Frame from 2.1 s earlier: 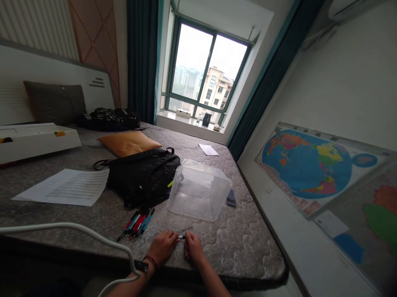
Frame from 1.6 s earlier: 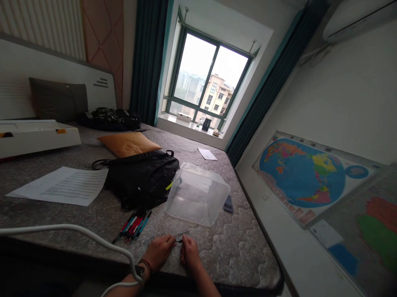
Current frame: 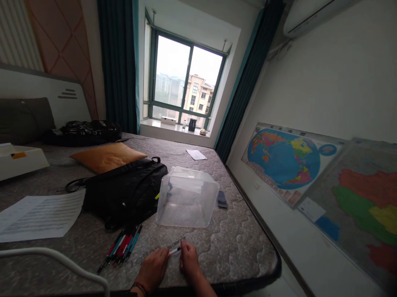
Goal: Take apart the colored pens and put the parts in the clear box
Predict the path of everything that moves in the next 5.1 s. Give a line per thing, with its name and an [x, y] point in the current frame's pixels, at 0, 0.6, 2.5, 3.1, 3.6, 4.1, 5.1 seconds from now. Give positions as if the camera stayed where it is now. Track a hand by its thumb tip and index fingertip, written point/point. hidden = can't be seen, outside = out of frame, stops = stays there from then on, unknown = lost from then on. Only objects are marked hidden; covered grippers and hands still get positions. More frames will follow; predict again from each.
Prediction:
white pen barrel: [173, 252] [170, 252] [171, 254] [172, 249] [178, 241] [176, 237] [169, 249]
black pen grip: [179, 248] [176, 249] hidden hidden [169, 245] [167, 233] [173, 247]
small pen tip cone: hidden hidden hidden hidden [164, 246] [162, 232] hidden
left hand: [168, 255]/[168, 258] [168, 254]/[168, 258] [170, 256]/[170, 253] [169, 254]/[168, 256] [167, 251]/[165, 246] [169, 256]/[170, 239] [164, 254]/[168, 252]
right hand: [183, 239]/[182, 251] [184, 238]/[183, 249] [177, 239]/[176, 255] [178, 238]/[178, 250] [189, 232]/[186, 240] [183, 236]/[182, 240] [177, 238]/[175, 254]

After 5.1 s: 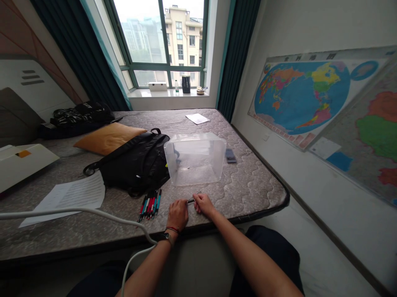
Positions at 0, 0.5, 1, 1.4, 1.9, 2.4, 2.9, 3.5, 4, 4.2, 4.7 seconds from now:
small pen tip cone: hidden hidden hidden hidden [193, 200] [195, 197] [196, 170] stops

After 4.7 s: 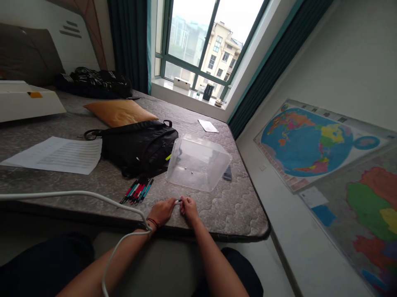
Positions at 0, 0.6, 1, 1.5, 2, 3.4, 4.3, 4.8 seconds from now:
black pen grip: [180, 200] [179, 199] [179, 202] [180, 202] [179, 201] [183, 200] [189, 196] [194, 196]
right hand: [183, 196]/[182, 204] [182, 197]/[181, 203] [182, 197]/[182, 204] [182, 198]/[183, 199] [182, 199]/[183, 200] [182, 201]/[186, 196] [187, 198]/[189, 196] [194, 197]/[195, 195]

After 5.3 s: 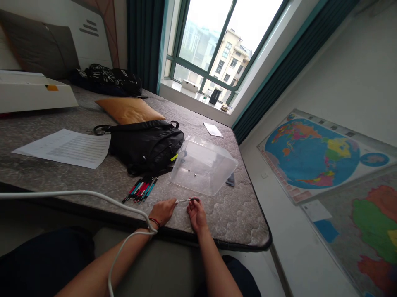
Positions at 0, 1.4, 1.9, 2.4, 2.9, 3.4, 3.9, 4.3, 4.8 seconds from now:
black pen grip: [195, 200] [187, 200] [183, 201] [184, 202] [190, 201] [192, 199] [194, 199] [203, 183] [194, 172]
right hand: [196, 201]/[196, 198] [187, 202]/[187, 201] [182, 205]/[182, 204] [182, 203]/[183, 203] [190, 202]/[194, 207] [194, 200]/[192, 207] [194, 199]/[193, 206] [203, 187]/[201, 192] [198, 193]/[195, 202]

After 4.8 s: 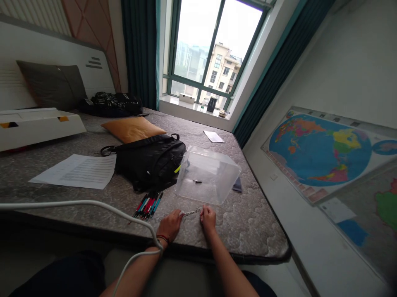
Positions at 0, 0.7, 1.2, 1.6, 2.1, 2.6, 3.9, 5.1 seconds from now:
white pen barrel: [182, 214] [183, 215] [183, 219] [183, 218] [183, 218] [183, 217] [183, 216] [187, 206]
thin pen refill: [190, 213] [189, 215] [192, 213] [199, 206] [206, 198] [213, 190] stops
left hand: [182, 214]/[181, 217] [184, 216]/[183, 219] [186, 221]/[183, 220] [184, 220]/[183, 219] [182, 219]/[183, 219] [180, 219]/[182, 217] [183, 216]/[182, 219] [183, 203]/[184, 203]
right hand: [204, 204]/[202, 213] [193, 215]/[190, 213] [199, 211]/[197, 214] [200, 209]/[198, 211] [188, 220]/[186, 217] [186, 219]/[184, 216] [198, 216]/[196, 218] [199, 215]/[198, 217]

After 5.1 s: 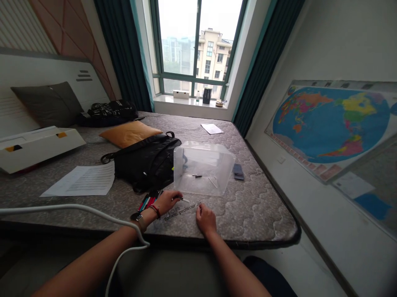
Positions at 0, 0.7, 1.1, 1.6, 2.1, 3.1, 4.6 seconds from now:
white pen barrel: [185, 200] [187, 188] [188, 179] stops
left hand: [180, 199]/[182, 198] [181, 192]/[187, 191] [185, 186]/[190, 183] [191, 188]/[194, 185] [195, 201]/[194, 204] [204, 203]/[206, 205] [160, 206]/[156, 206]

